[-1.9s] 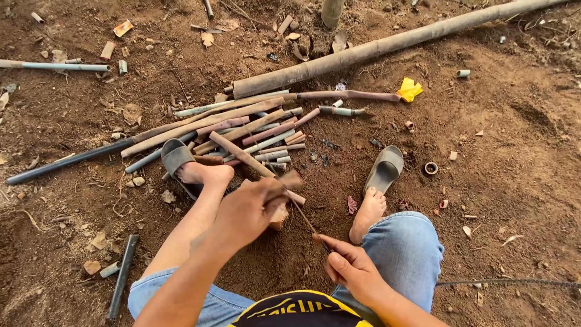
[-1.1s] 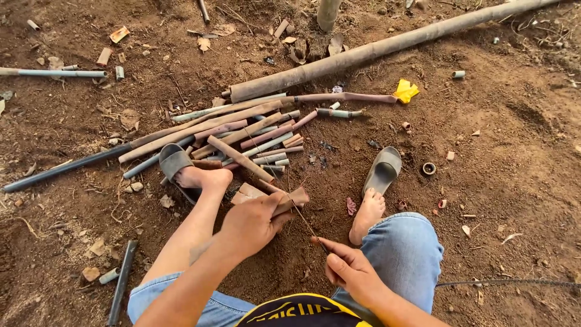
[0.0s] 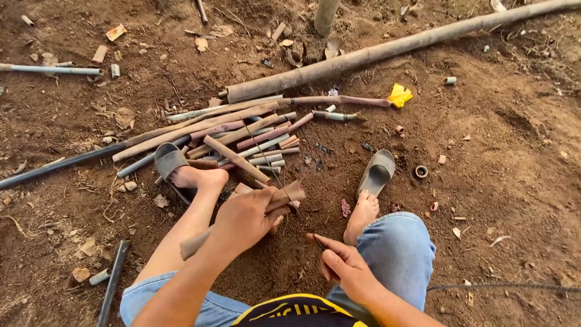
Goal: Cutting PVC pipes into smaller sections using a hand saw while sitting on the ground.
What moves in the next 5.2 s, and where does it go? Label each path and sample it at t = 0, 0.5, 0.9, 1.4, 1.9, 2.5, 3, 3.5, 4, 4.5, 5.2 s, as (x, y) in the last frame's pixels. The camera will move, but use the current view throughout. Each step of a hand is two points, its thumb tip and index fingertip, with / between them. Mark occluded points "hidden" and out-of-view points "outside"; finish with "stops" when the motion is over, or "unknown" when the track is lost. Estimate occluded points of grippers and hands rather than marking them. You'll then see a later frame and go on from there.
brownish PVC pipe piece with flattened end: (245, 219) (239, 212) (248, 221) (262, 225) (236, 210) (251, 225) (260, 225) (247, 218) (247, 212) (259, 222) (265, 235)
hand saw blade with black handle: (289, 198) (288, 205) (290, 202) (292, 200) (278, 199) (288, 200) (296, 203) (286, 202) (295, 203) (304, 198) (301, 213)
left hand: (283, 211)/(269, 200) (276, 196)/(265, 190) (290, 209)/(273, 207) (297, 218)/(283, 217) (270, 194)/(255, 196) (293, 215)/(280, 214) (301, 219)/(286, 210) (281, 201)/(275, 200) (283, 198)/(275, 191) (302, 211)/(284, 208) (309, 228)/(286, 222)
right hand: (324, 253)/(309, 236) (325, 256)/(308, 241) (325, 253)/(308, 237) (327, 251)/(310, 239) (323, 258)/(311, 233) (325, 255)/(315, 232) (326, 252)/(317, 227) (322, 256)/(314, 231) (333, 259)/(323, 233) (335, 252)/(326, 228) (335, 260)/(324, 237)

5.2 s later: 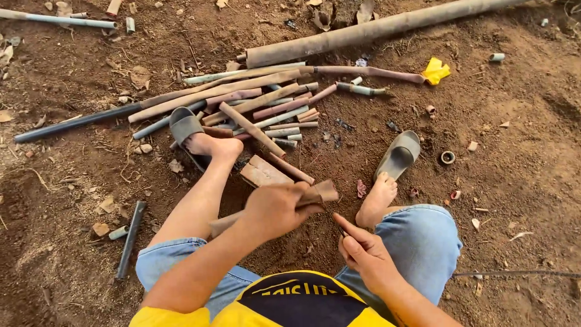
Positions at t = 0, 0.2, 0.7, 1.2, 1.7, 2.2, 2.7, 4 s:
brownish PVC pipe piece with flattened end: (276, 209) (258, 190) (262, 200) (249, 184) (238, 181) (255, 193) (260, 187) (266, 187)
hand saw blade with black handle: (315, 189) (308, 184) (303, 182) (298, 179) (290, 177) (303, 182) (309, 180) (322, 154)
left hand: (322, 207)/(299, 198) (300, 180)/(286, 168) (309, 200)/(287, 184) (284, 170)/(275, 167) (276, 167)/(263, 167) (296, 188)/(289, 184) (300, 179)/(289, 165) (311, 186)/(303, 172)
right hand: (345, 241)/(336, 216) (345, 243)/(334, 217) (341, 243)/(331, 215) (340, 243)/(330, 217) (338, 245)/(326, 220) (340, 242)/(330, 216) (341, 243)/(332, 216) (351, 231)/(344, 208)

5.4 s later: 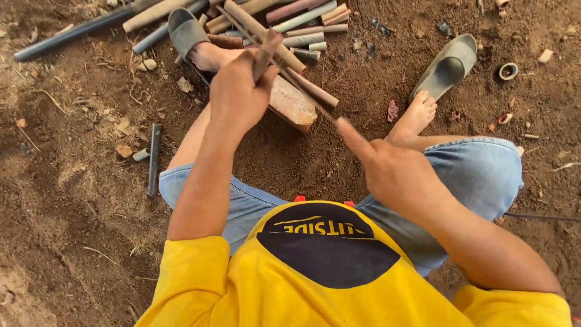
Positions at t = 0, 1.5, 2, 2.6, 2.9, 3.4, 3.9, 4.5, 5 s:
brownish PVC pipe piece with flattened end: (260, 65) (255, 60) (246, 67) (265, 98) (267, 105) (252, 82) (246, 94) (253, 87) (250, 104)
hand saw blade with black handle: (298, 84) (298, 85) (294, 92) (303, 88) (305, 85) (298, 95) (302, 95) (302, 95) (306, 94)
left hand: (273, 66)/(262, 76) (264, 67)/(246, 71) (260, 64)/(248, 82) (288, 85)/(287, 93) (297, 87)/(285, 91) (268, 78)/(257, 98) (271, 70)/(268, 89) (274, 75)/(271, 71) (275, 77)/(271, 83)
right hand: (371, 159)/(348, 117) (371, 159)/(343, 120) (375, 162)/(345, 126) (377, 160)/(349, 125) (374, 159)/(348, 122) (376, 165)/(346, 130) (375, 168)/(347, 132) (372, 168)/(344, 131) (369, 165)/(350, 133)

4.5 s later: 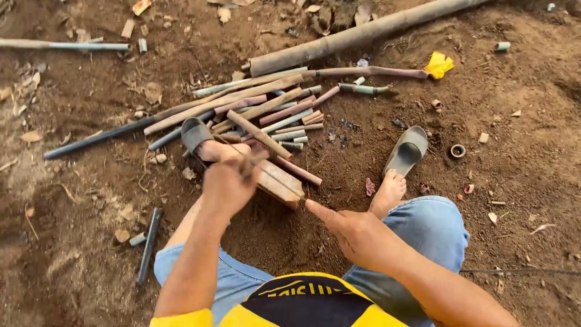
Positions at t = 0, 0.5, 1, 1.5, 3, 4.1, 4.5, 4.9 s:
brownish PVC pipe piece with flattened end: (238, 177) (235, 191) (243, 187) (252, 200) (241, 183) (247, 186) (234, 181) (250, 190)
hand saw blade with black handle: (274, 178) (279, 179) (278, 162) (282, 170) (278, 185) (264, 187) (265, 183) (277, 182)
left hand: (254, 167)/(252, 165) (255, 169)/(252, 173) (263, 172)/(266, 173) (264, 161)/(255, 169) (249, 173)/(259, 179) (259, 185)/(247, 199) (251, 177)/(242, 194) (260, 182)/(268, 180)
right hand: (340, 233)/(310, 203) (339, 231)/(317, 205) (344, 229)/(325, 202) (345, 231)/(322, 202) (334, 238)/(321, 206) (333, 230)/(322, 212) (339, 225)/(327, 209) (341, 227)/(332, 209)

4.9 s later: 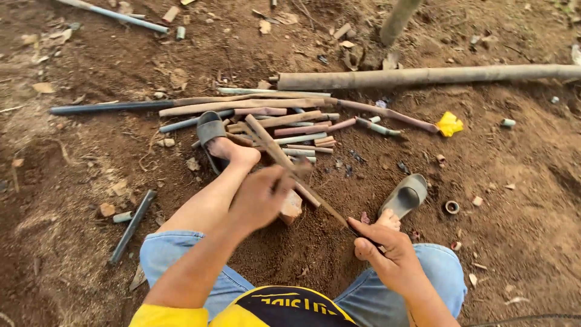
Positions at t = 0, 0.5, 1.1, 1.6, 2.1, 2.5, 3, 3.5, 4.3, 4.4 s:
brownish PVC pipe piece with flattened end: (277, 185) (283, 178) (279, 170) (303, 183) (296, 189) (290, 183) (279, 164) (272, 165) (269, 158) (276, 175)
hand saw blade with black handle: (304, 184) (318, 185) (320, 184) (326, 181) (311, 182) (305, 182) stops
left hand: (291, 180)/(296, 180) (301, 175)/(289, 185) (293, 168)/(289, 180) (248, 143)/(256, 156) (319, 192)/(302, 202) (308, 188)/(289, 197) (292, 168)/(285, 180) (287, 169)/(284, 176) (285, 162)/(279, 169) (296, 174)/(299, 172)
right hand: (357, 243)/(352, 223) (361, 241)/(355, 220) (366, 242)/(360, 221) (370, 239)/(363, 220) (364, 243)/(359, 222) (361, 240)/(354, 220) stops

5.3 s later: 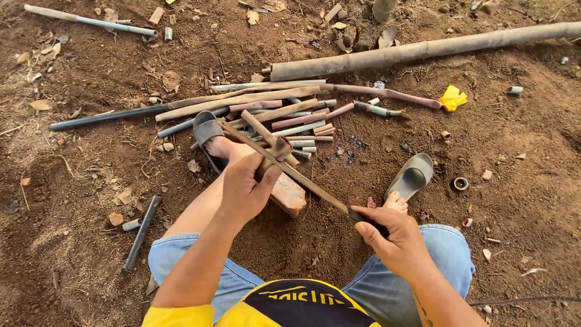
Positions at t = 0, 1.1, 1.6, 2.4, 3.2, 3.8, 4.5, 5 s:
brownish PVC pipe piece with flattened end: (267, 163) (264, 181) (258, 183) (282, 190) (268, 176) (222, 163) (274, 189) (275, 190)
hand saw blade with black handle: (295, 174) (277, 185) (269, 187) (297, 194) (307, 205) (284, 189) (293, 194) (295, 197)
left hand: (282, 168)/(270, 176) (274, 186)/(257, 200) (271, 187)/(260, 182) (297, 199)/(290, 182) (276, 184)/(270, 170) (243, 158)/(233, 171) (281, 197)/(277, 192) (283, 196)/(272, 197)
right hand: (357, 227)/(352, 209) (346, 242)/(335, 221) (334, 254)/(331, 228) (348, 248)/(344, 226) (349, 248)/(341, 230) (348, 242)/(325, 217) (343, 247)/(328, 223) (341, 246)/(326, 225)

